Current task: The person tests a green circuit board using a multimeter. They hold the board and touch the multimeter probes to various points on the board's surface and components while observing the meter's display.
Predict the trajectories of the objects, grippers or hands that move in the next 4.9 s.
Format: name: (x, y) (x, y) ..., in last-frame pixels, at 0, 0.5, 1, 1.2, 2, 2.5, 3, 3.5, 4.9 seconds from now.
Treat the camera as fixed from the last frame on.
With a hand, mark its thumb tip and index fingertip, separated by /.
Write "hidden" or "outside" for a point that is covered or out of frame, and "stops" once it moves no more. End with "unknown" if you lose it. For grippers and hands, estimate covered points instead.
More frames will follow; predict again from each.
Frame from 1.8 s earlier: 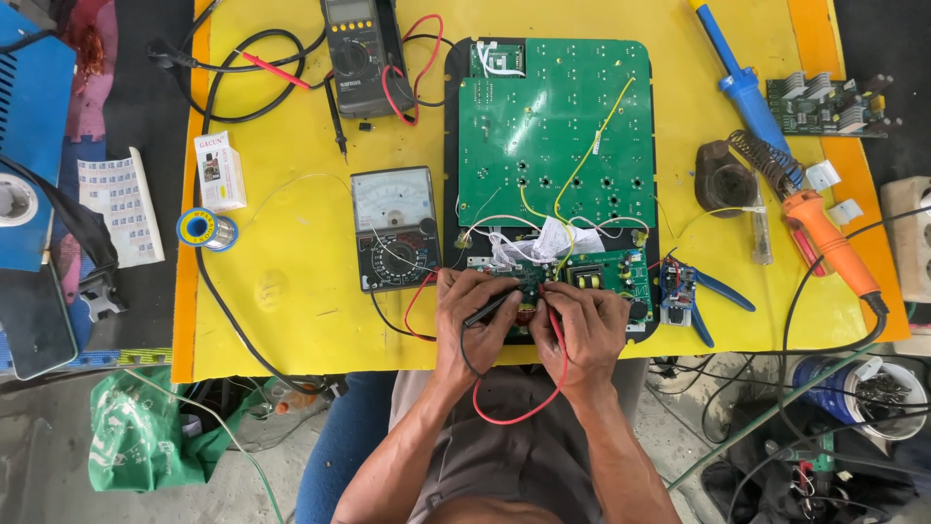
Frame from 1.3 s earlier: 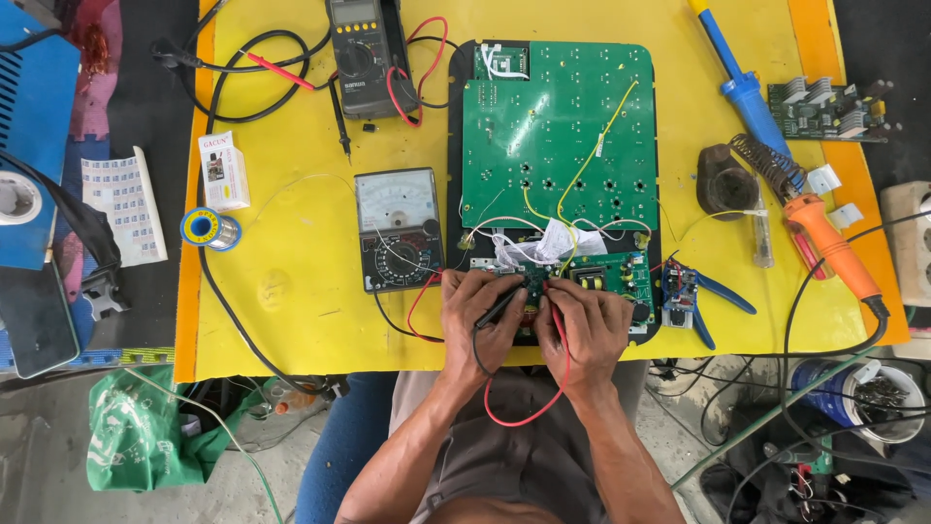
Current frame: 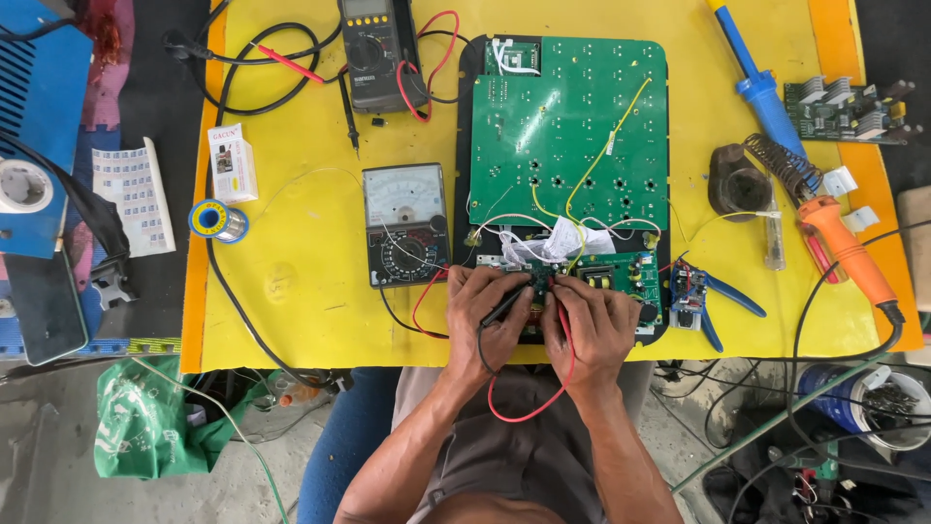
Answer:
narrow green circuit board: (573, 281) (573, 281) (573, 281) (573, 281) (574, 281) (560, 286) (568, 283) (575, 287) (594, 248)
red multimeter probe: (563, 317) (555, 380) (544, 408) (557, 414) (525, 370) (524, 372) (486, 356) (492, 362) (464, 249)
black multimeter probe: (500, 307) (489, 319) (483, 341) (504, 359) (501, 360) (495, 368) (470, 368) (482, 375) (475, 275)
left hand: (530, 282)/(531, 270) (515, 310)/(514, 293) (505, 327)/(505, 300) (520, 374)/(528, 351) (524, 335)/(532, 306) (522, 335)/(526, 303) (488, 334)/(490, 305) (496, 338)/(495, 303) (495, 234)/(506, 214)
right hand: (552, 291)/(552, 292) (541, 375)/(549, 369) (527, 398)/(535, 388) (539, 406)/(548, 395) (588, 254)/(580, 250) (588, 273)/(579, 261) (616, 324)/(644, 264) (617, 323)/(642, 281) (659, 230)/(670, 218)

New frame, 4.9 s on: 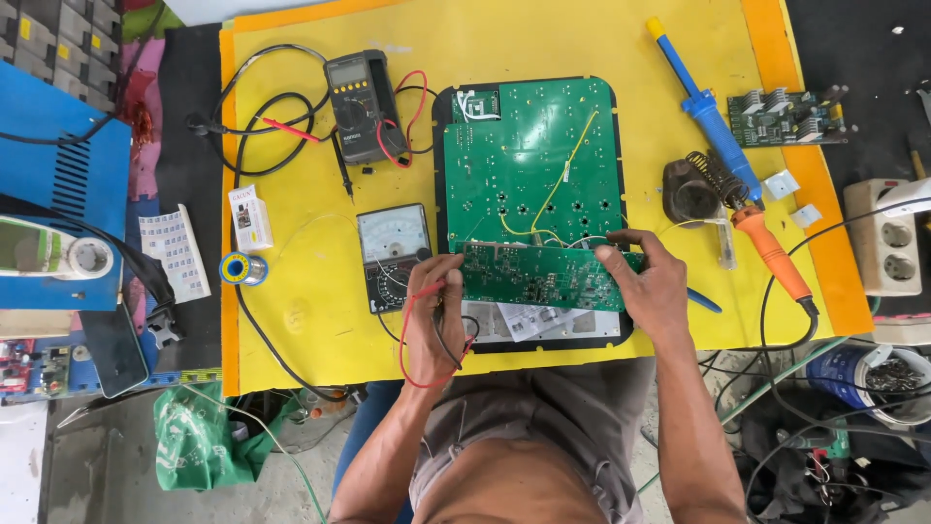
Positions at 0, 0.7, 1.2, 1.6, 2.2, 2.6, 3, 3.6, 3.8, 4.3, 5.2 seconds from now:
red multimeter probe: (429, 290) (421, 288) (418, 273) (423, 264) (427, 324) (423, 312) (405, 305) (424, 327) (424, 326) (421, 322) (550, 406)
black multimeter probe: (439, 310) (434, 308) (429, 294) (432, 282) (438, 311) (434, 321) (415, 325) (425, 346) (424, 344) (423, 340) (531, 415)
left hand: (453, 276)/(461, 259) (449, 274)/(462, 259) (448, 262)/(457, 242) (456, 251)/(471, 242) (443, 302)/(444, 276) (447, 300)/(453, 276) (433, 292)/(448, 276) (443, 319)/(447, 291) (443, 319)/(444, 288) (440, 313)/(445, 283) (557, 375)/(558, 351)
right hand: (601, 254)/(615, 240) (604, 257)/(608, 253) (604, 257)/(604, 258) (603, 270)/(600, 273) (607, 290)/(611, 279) (628, 282)/(625, 278) stops

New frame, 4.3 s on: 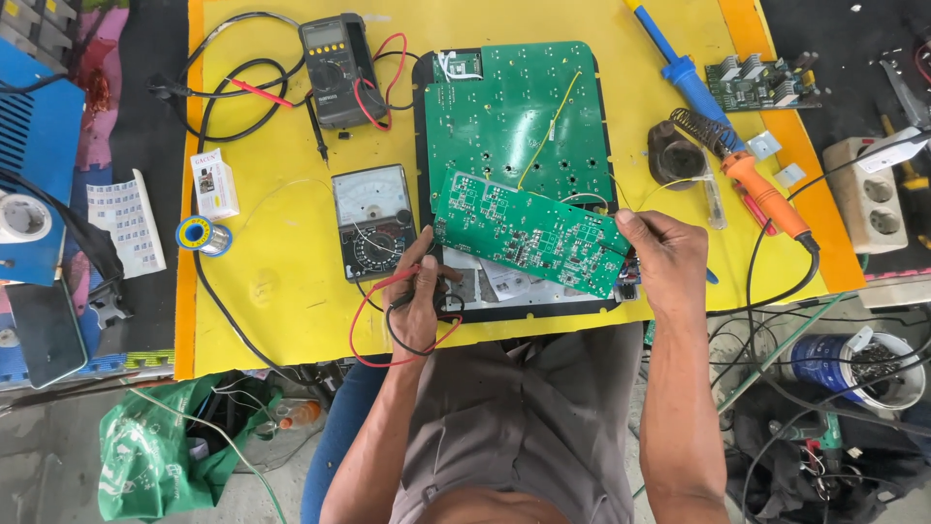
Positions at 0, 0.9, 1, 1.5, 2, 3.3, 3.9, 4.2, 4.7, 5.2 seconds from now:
red multimeter probe: (404, 274) (549, 356) (552, 357) (540, 357) (586, 331) (568, 294) stops
black multimeter probe: (406, 294) (528, 367) (530, 368) (527, 369) (501, 351) (514, 307) stops
left hand: (425, 262)/(430, 233) (555, 322)/(555, 296) (558, 320)/(556, 294) (553, 326)/(549, 300) (521, 317)/(518, 270) (535, 291)/(532, 271) stops
right hand: (626, 213)/(618, 229) (625, 221)/(617, 230) (625, 222)/(617, 231) (613, 275)/(610, 255) (580, 338)/(575, 321) (557, 286)/(559, 281) stops

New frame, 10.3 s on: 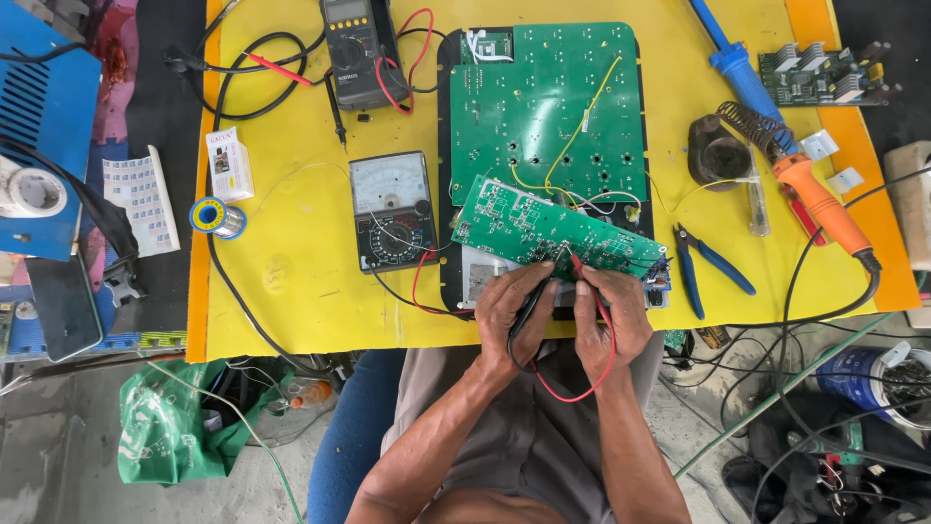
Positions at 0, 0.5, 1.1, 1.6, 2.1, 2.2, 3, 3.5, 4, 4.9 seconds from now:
red multimeter probe: (589, 284) (589, 284) (584, 276) (577, 264) (576, 263) (576, 263) (577, 262) (591, 282) (585, 278) (585, 277)
left hand: (557, 284)/(554, 265) (555, 284)/(554, 267) (541, 277)/(536, 257) stops
right hand: (585, 282)/(585, 275) (584, 282)/(584, 276) (577, 272)/(579, 265) (571, 262)/(570, 255) (571, 260)/(570, 253) (571, 260)/(570, 252) (571, 260)/(570, 255) (583, 277)/(586, 271) (575, 265)/(582, 270) (575, 263)/(583, 270)

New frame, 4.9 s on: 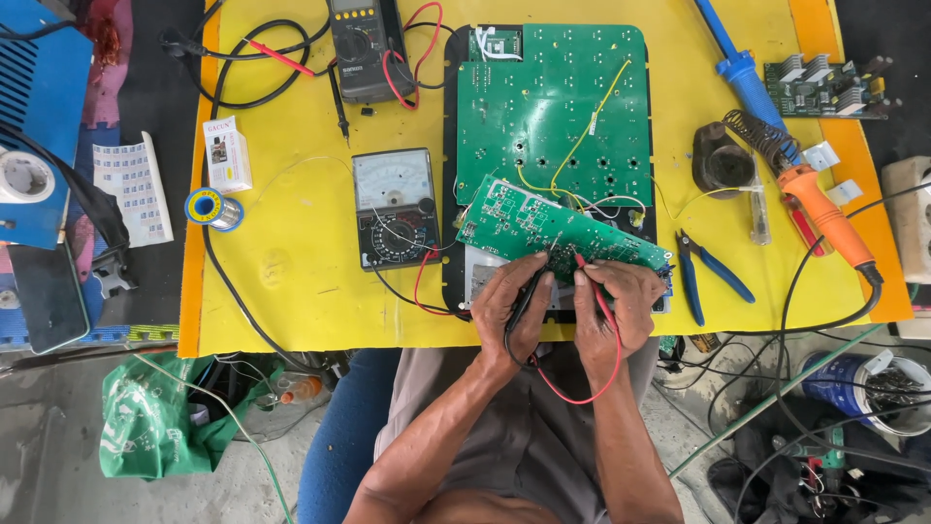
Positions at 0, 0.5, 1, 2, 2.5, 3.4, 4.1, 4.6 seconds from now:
left hand: (547, 276)/(545, 255) (550, 277)/(545, 256) (550, 278)/(545, 257) (549, 277)/(545, 256) (550, 279)/(545, 258) (549, 279)/(544, 258) (565, 285)/(566, 266) (564, 286)/(566, 268)

